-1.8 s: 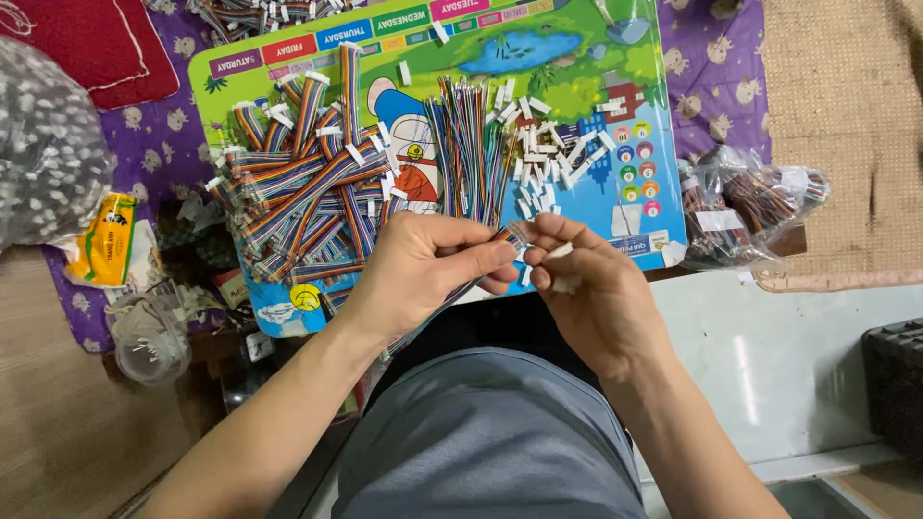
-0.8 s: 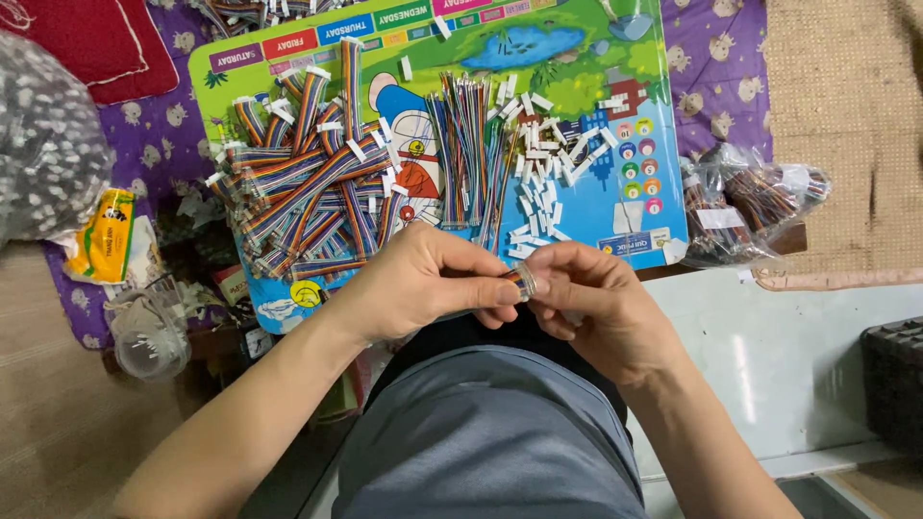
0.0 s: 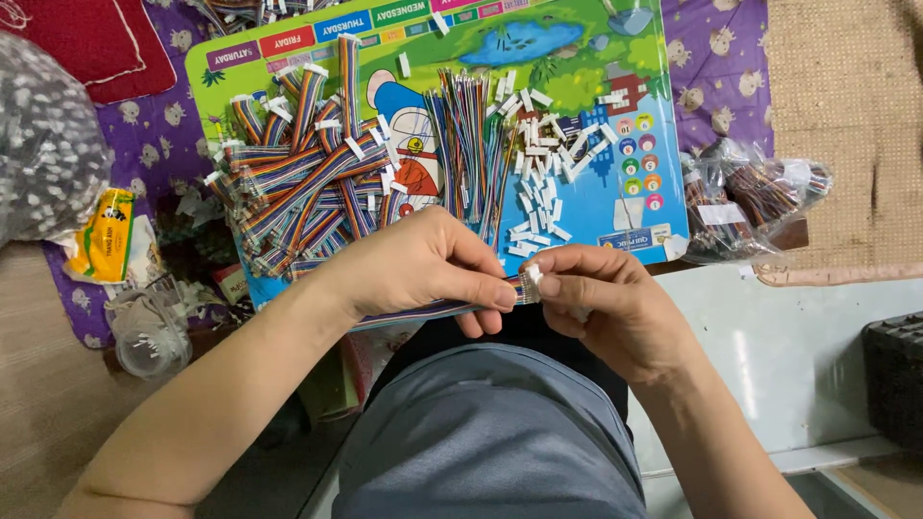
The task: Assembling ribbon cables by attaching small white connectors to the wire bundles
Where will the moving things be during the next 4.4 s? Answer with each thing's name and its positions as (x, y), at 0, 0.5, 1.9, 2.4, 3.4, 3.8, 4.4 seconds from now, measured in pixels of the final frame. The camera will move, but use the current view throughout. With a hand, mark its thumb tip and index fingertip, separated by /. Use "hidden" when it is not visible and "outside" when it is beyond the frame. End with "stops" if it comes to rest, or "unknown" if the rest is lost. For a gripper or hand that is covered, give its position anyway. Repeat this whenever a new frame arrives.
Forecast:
rainbow ribbon cable: (430, 310) (427, 309) (430, 299) (426, 299) (469, 250) (492, 208) (486, 218)
left hand: (512, 307)/(516, 308) (508, 304)/(514, 306) (486, 284)/(500, 288) (493, 290)/(505, 297) (482, 158)/(498, 167) (515, 250)/(518, 260) (509, 254)/(519, 266)
right hand: (543, 289)/(532, 270) (537, 290)/(524, 272) (523, 289)/(520, 278) (528, 290)/(520, 281) (467, 320)/(453, 314) (481, 298)/(481, 316) (484, 299)/(503, 321)

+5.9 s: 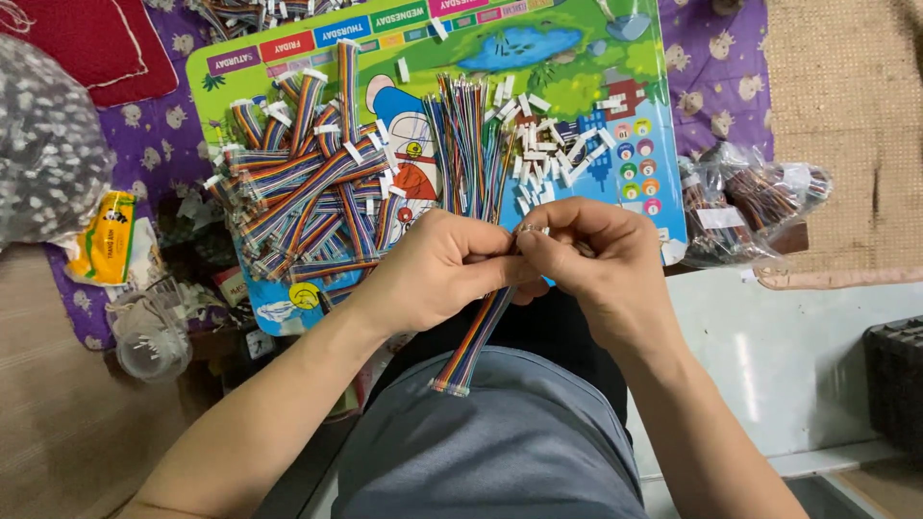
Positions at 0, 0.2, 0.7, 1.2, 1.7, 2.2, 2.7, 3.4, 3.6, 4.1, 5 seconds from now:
rainbow ribbon cable: (487, 314) (487, 313) (489, 317) (495, 316) (499, 313) (481, 313) (475, 274) (517, 297) (514, 302) (502, 303) (418, 315)
small white connector: hidden hidden hidden hidden hidden hidden hidden (561, 304) (540, 312) (518, 301) (513, 284)
left hand: (543, 268)/(528, 296) (546, 270)/(534, 294) (543, 276)/(545, 292) (545, 280)/(551, 285) (545, 276)/(549, 290) (534, 271)/(539, 274) (538, 250)/(527, 278) (522, 310)/(527, 318) (519, 315)/(525, 322) (506, 319)/(509, 330) (492, 304)/(501, 309)
right hand: (507, 242)/(514, 230) (520, 241)/(517, 234) (509, 253)/(513, 238) (535, 239)/(519, 241) (558, 220)/(557, 260) (541, 221)/(518, 234) (535, 208)/(522, 212) (539, 259)/(538, 246) (529, 270)/(513, 242) (510, 301)/(501, 270) (523, 293)/(507, 274)

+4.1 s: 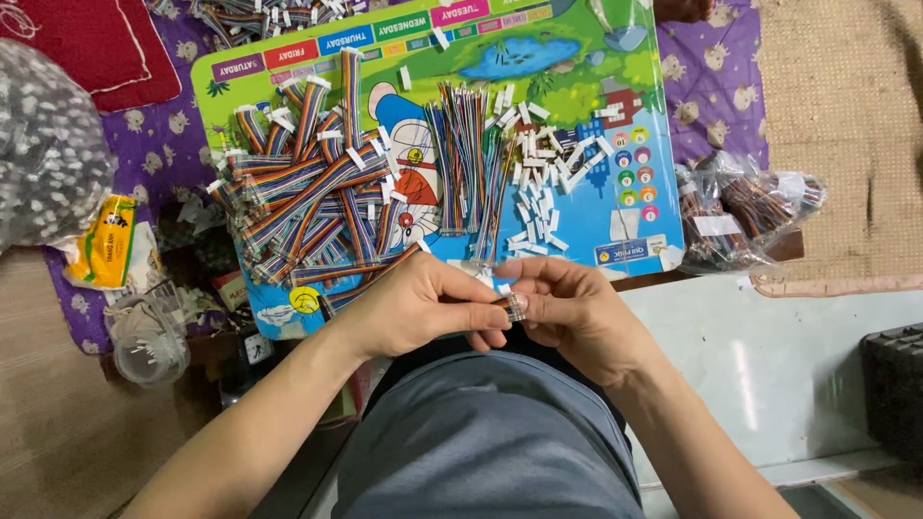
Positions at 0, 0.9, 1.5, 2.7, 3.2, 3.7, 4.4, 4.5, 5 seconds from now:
rainbow ribbon cable: (502, 306) (420, 315) (417, 310) (423, 303) (461, 268) (457, 262) (396, 262) (384, 270) (455, 262)
small white connector: (518, 304) (513, 286) (510, 276) (508, 277) (519, 267) (528, 264) (517, 261) stops
left hand: (506, 321)/(509, 333) (492, 306)/(501, 312) (493, 293)/(499, 299) (485, 279)/(497, 299) (490, 276)/(488, 290) (507, 276)/(488, 261) (501, 274)/(485, 285) (505, 276)/(487, 284) (490, 276)/(487, 277)
right hand: (510, 305)/(500, 274) (522, 296)/(507, 277) (507, 287)/(507, 280) (496, 285)/(498, 282) (513, 273)/(512, 268) (527, 269)/(528, 271) (518, 266)/(518, 268) (520, 262)/(516, 266) (512, 267)/(507, 260)

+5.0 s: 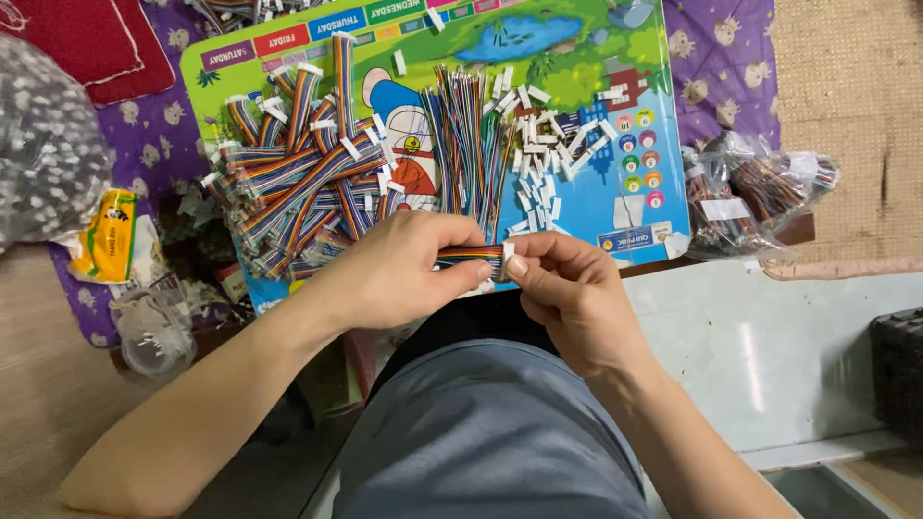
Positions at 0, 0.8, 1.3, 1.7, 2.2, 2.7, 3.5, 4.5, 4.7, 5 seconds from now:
rainbow ribbon cable: (447, 259) (461, 260) (393, 278) (315, 150) stops
small white connector: (508, 257) (507, 257) (466, 211) (357, 94) stops
rainbow ribbon cable: (496, 177) (496, 177) (496, 177) (496, 177) (498, 184) (520, 163) (501, 173) (483, 227) (487, 262) (495, 316)
left hand: (486, 271)/(483, 271) (483, 263)/(482, 269) (447, 228)/(458, 231) (490, 251)/(468, 254) (505, 229)/(519, 236) (538, 265)/(525, 291) (534, 246)/(540, 252) (448, 131)/(474, 126) (497, 193)/(515, 206) (540, 269)/(550, 275)
right hand: (509, 261)/(504, 253) (509, 262)/(504, 255) (510, 243)/(505, 238) (536, 241)/(528, 240) (507, 249)/(501, 262) (520, 267)/(509, 280) (505, 287)/(509, 313) (523, 319)/(499, 332) (526, 333)/(496, 325) (520, 237)/(507, 230)

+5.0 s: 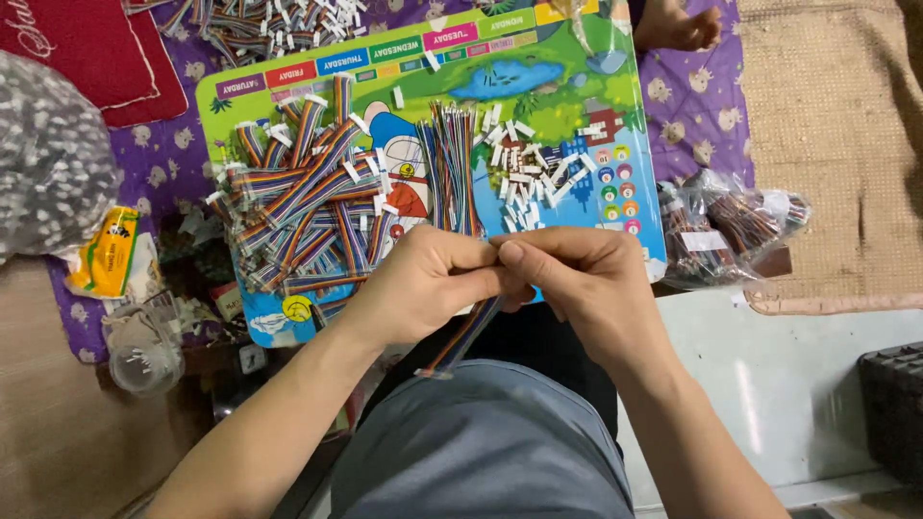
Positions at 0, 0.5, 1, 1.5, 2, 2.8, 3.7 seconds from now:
rainbow ribbon cable: (473, 320) (470, 337) (466, 335) (462, 343) (461, 353) (462, 359) (458, 313)
left hand: (516, 280)/(526, 286) (517, 298)/(525, 299) (516, 299)/(517, 303) (526, 307)/(523, 316) (527, 313)/(527, 316) (523, 315)/(528, 313) (509, 279)/(510, 300)
right hand: (498, 250)/(488, 245) (531, 266)/(490, 257) (512, 260)/(502, 263) (511, 273)/(507, 277) (510, 275)/(502, 281) (503, 276)/(486, 282) (540, 249)/(524, 301)

